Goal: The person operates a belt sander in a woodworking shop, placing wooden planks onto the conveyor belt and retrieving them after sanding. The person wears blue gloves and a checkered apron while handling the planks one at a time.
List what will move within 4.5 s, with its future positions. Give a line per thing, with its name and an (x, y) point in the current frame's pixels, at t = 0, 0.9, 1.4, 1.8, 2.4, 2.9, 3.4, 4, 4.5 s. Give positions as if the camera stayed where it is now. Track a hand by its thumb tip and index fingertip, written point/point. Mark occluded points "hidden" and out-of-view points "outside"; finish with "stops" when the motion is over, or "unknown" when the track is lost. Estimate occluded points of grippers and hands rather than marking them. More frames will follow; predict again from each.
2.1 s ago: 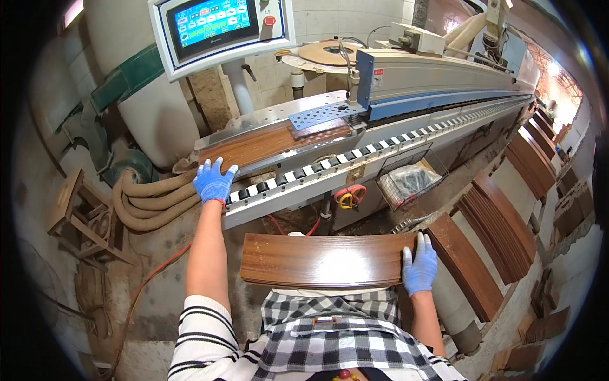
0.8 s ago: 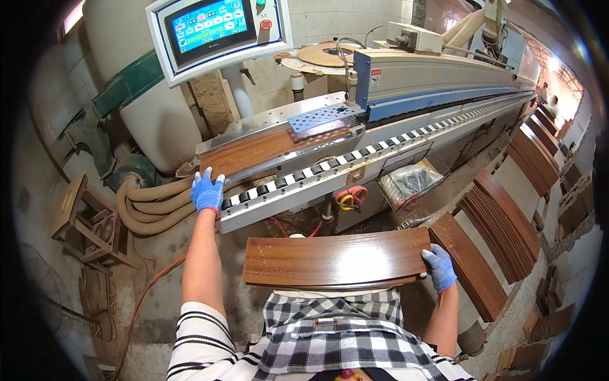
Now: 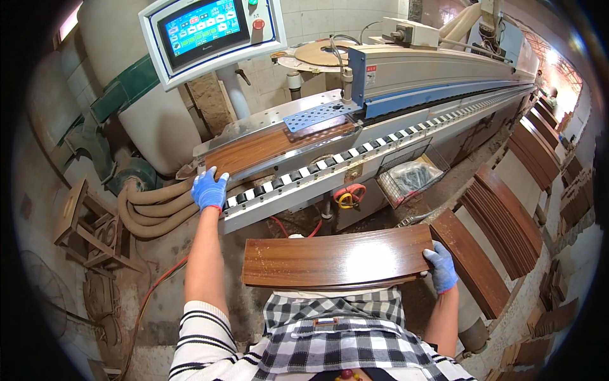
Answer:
brown wooden plank: (274, 143) (340, 126) (340, 126) hidden hidden hidden hidden hidden hidden
brown wooden plank: (339, 258) (341, 200) (282, 180) (256, 151) (256, 148) (258, 147) (263, 147) (265, 146) (269, 145)
brown wooden plank: hidden (325, 263) (325, 263) (325, 263) (335, 259) stops
left hand: (226, 175)/(213, 168) (239, 188)/(232, 169) (233, 201)/(219, 180) (237, 178)/(215, 167) (232, 174)/(212, 166) (229, 175)/(208, 167) (217, 179)/(204, 170) stops
right hand: (426, 252)/(423, 243) (434, 226)/(427, 215) (383, 196)/(375, 186) (408, 254)/(421, 234) (419, 242)/(427, 246) (422, 249)/(419, 243) stops

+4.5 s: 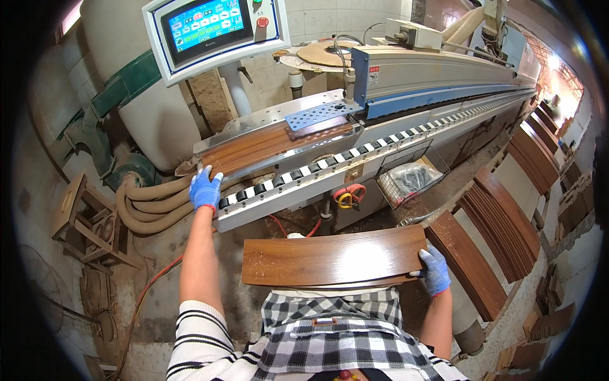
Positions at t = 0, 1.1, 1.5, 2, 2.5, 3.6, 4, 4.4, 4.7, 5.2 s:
brown wooden plank: (272, 143) (327, 134) (327, 134) hidden hidden hidden hidden hidden hidden hidden
brown wooden plank: (336, 259) (340, 233) (316, 201) (269, 163) (264, 145) (263, 146) (264, 147) (264, 146) (265, 145) (277, 141)
brown wooden plank: hidden (317, 269) (317, 269) (317, 269) (317, 269) (329, 266) (328, 265) (331, 264) (332, 263) (335, 261)
left hand: (220, 175)/(208, 166) (230, 172)/(227, 157) (241, 203)/(233, 176) (232, 187)/(217, 170) (240, 168)/(217, 157) (225, 174)/(202, 165) (222, 175)/(201, 165) (220, 175)/(201, 166) (219, 176)/(201, 166) (233, 170)/(213, 160)
right hand: (421, 251)/(417, 247) (438, 246)/(429, 239) (413, 215)/(405, 208) (382, 213)/(378, 198) (406, 256)/(426, 238) (420, 249)/(415, 248) (419, 249)/(414, 252) (419, 250)/(415, 252) (419, 252)/(414, 250) (421, 256)/(417, 242)

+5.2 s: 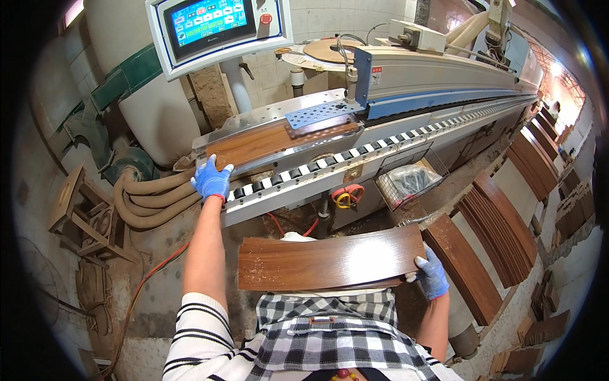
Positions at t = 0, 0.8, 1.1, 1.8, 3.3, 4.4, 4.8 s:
brown wooden plank: (278, 139) (332, 132) (332, 132) hidden hidden hidden hidden
brown wooden plank: (333, 261) (342, 226) (317, 195) (268, 149) (267, 143) stops
brown wooden plank: hidden (317, 266) (317, 266) (317, 266) (330, 246) (338, 243) (340, 243)
left hand: (231, 167)/(212, 156) (226, 171)/(223, 157) (246, 207)/(239, 178) (228, 176)/(207, 163) (224, 172)/(212, 160) (212, 173)/(203, 165) (218, 171)/(209, 163)
right hand: (418, 258)/(414, 244) (438, 250)/(431, 237) (407, 214)/(400, 203) (373, 249)/(381, 230) (410, 268)/(406, 258) (419, 269)/(410, 258) (421, 271)/(411, 259)

